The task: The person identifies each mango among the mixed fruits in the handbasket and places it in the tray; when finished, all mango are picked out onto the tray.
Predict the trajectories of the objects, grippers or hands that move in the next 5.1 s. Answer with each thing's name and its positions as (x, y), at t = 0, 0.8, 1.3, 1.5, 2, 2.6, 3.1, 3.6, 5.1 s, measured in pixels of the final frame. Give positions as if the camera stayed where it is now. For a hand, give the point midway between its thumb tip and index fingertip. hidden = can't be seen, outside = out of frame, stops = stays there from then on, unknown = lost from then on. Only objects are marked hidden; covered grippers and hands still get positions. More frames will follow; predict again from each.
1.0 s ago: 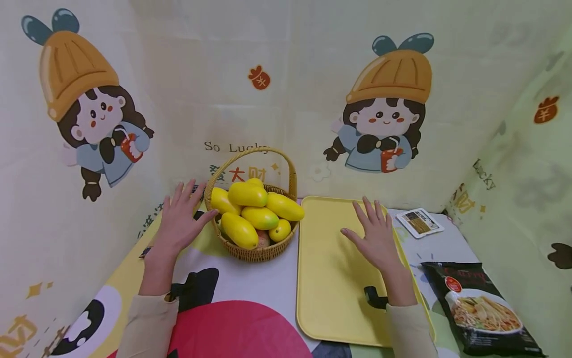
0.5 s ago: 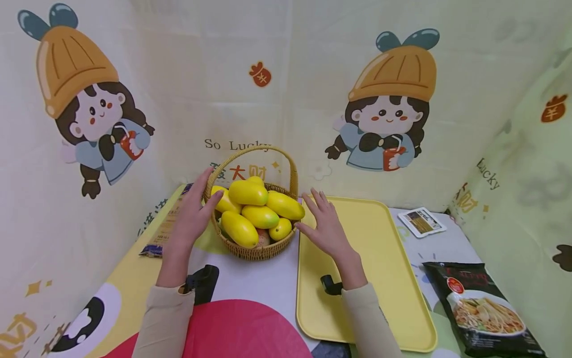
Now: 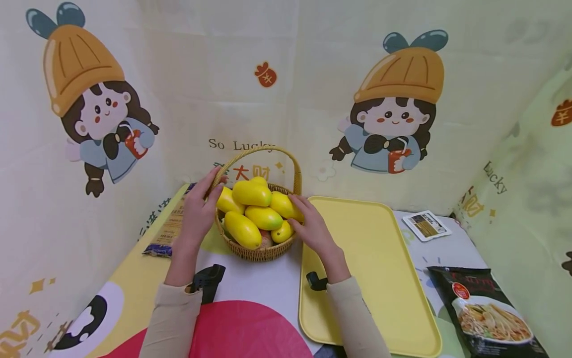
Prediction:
yellow mango: (286, 206) (305, 201) (332, 199) (334, 204) (327, 212) (316, 207) (314, 207) stops
yellow mango with green tip: (264, 218) (264, 218) (264, 218) (264, 218) (264, 218) (264, 218) (264, 218) (264, 218) (277, 211)
right hand: (288, 208) (307, 201) (332, 200) (337, 205) (330, 214) (315, 209) (318, 204) (295, 198) (280, 211)

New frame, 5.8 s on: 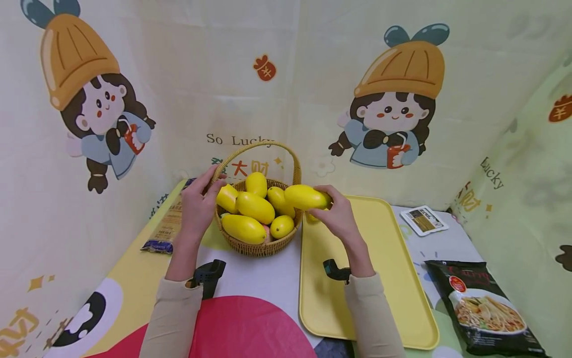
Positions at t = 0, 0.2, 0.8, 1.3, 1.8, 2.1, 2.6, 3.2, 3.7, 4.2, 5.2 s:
yellow mango with green tip: (306, 197) (317, 193) (338, 198) (342, 204) (338, 206) stops
right hand: (312, 200) (321, 197) (342, 199) (348, 206) (342, 208) (340, 209) (337, 203) (313, 198) (278, 208) (245, 231) (251, 226)

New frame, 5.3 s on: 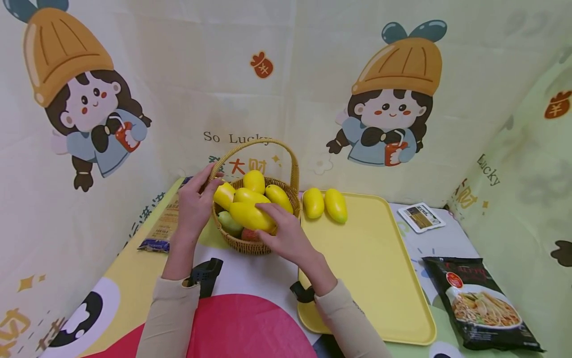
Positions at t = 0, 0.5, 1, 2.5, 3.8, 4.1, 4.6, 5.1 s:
yellow mango: (253, 217) (274, 198) (319, 182) (360, 207) stops
right hand: (253, 220) (279, 202) (323, 185) (367, 206) (351, 193) (325, 192) (275, 212) (270, 221)

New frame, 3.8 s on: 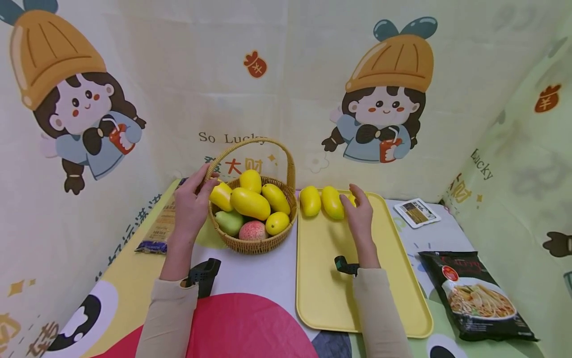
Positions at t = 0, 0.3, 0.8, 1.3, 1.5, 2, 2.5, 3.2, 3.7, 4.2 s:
yellow mango: (277, 223) (277, 223) (277, 223) (273, 223) (273, 223) (274, 221) (279, 217) (320, 198) (356, 190) (381, 195)
right hand: (347, 190) (321, 190) (271, 211) (267, 220) (267, 221) (268, 221) (276, 219) (321, 201) (359, 191) (387, 195)

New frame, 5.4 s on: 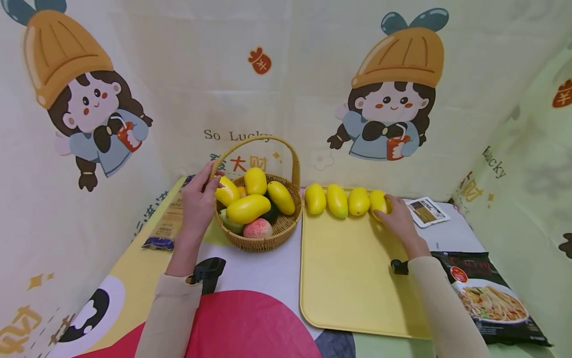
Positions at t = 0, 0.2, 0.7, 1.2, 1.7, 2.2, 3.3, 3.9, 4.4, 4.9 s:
yellow mango: (248, 208) (248, 208) (248, 208) (248, 208) (248, 208) (242, 211) (252, 206) (279, 206) (298, 208) (323, 207)
right hand: (383, 204) (384, 202) (363, 196) (310, 206) (269, 210) (245, 212) (247, 209) (273, 208) (296, 209) (323, 210)

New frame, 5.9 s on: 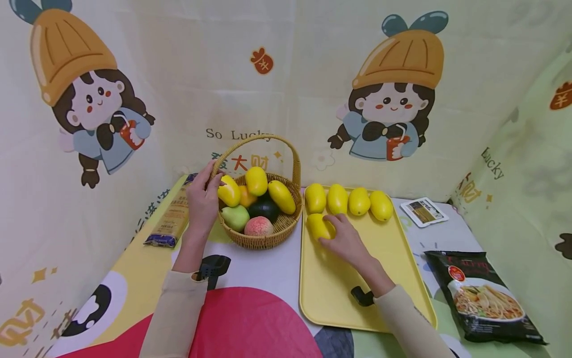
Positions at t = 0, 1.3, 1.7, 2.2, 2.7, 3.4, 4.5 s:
yellow mango: (282, 197) (282, 197) (282, 197) (275, 192) (275, 191) (285, 199) (317, 201)
right hand: (322, 230) (304, 209) (285, 197) (273, 192) (272, 190) (284, 196) (328, 205)

